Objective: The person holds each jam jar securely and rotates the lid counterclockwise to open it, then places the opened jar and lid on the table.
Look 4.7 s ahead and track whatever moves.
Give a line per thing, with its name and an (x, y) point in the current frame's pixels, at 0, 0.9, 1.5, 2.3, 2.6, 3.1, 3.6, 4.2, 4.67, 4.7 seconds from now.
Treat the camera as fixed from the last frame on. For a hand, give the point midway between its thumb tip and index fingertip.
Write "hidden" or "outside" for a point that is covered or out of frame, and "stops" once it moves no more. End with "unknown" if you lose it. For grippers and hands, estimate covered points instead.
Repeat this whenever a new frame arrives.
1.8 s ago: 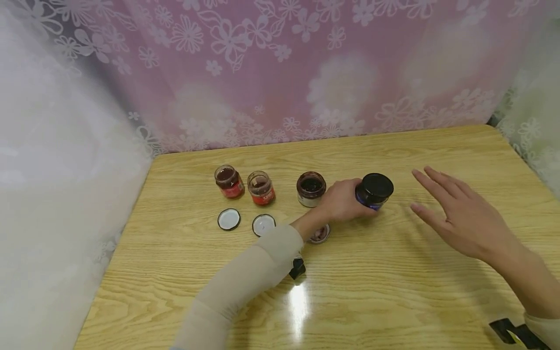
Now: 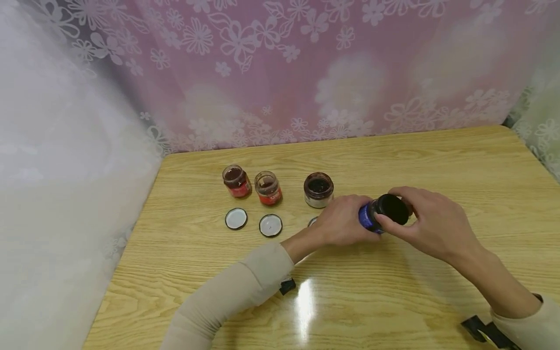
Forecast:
blue-labeled jam jar: (377, 216) (378, 225) (375, 218) (376, 206) (377, 202) (380, 198) (379, 195) (381, 191) stops
black jar lid with white lining: (392, 209) (396, 216) (405, 210) (419, 213) (417, 214) (412, 217) (410, 219) (404, 221) (401, 223) (400, 223)
left hand: (383, 224) (385, 235) (381, 227) (382, 213) (383, 210) (385, 208) (383, 206) (384, 204) stops
right hand: (387, 210) (390, 216) (400, 210) (416, 211) (414, 213) (410, 216) (409, 218) (404, 220) (400, 223) (400, 223)

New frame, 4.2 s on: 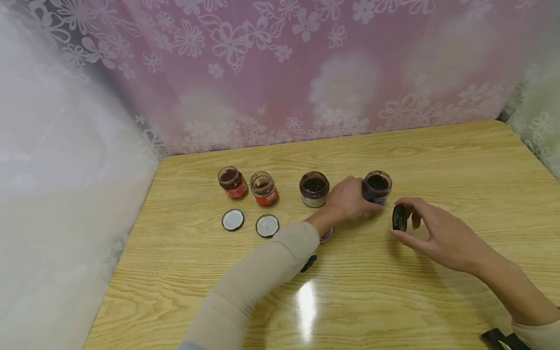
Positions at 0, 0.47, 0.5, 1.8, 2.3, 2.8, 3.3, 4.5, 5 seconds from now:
black jar lid with white lining: (399, 219) (396, 221) (395, 221) (390, 223) (387, 227) (382, 229) (379, 230) stops
left hand: (379, 202) (378, 198) (378, 198) (345, 171) (291, 170) (253, 178) (230, 184) (222, 195) (223, 199)
right hand: (399, 218) (395, 220) (395, 220) (389, 221) (385, 226) (381, 228) (378, 230) stops

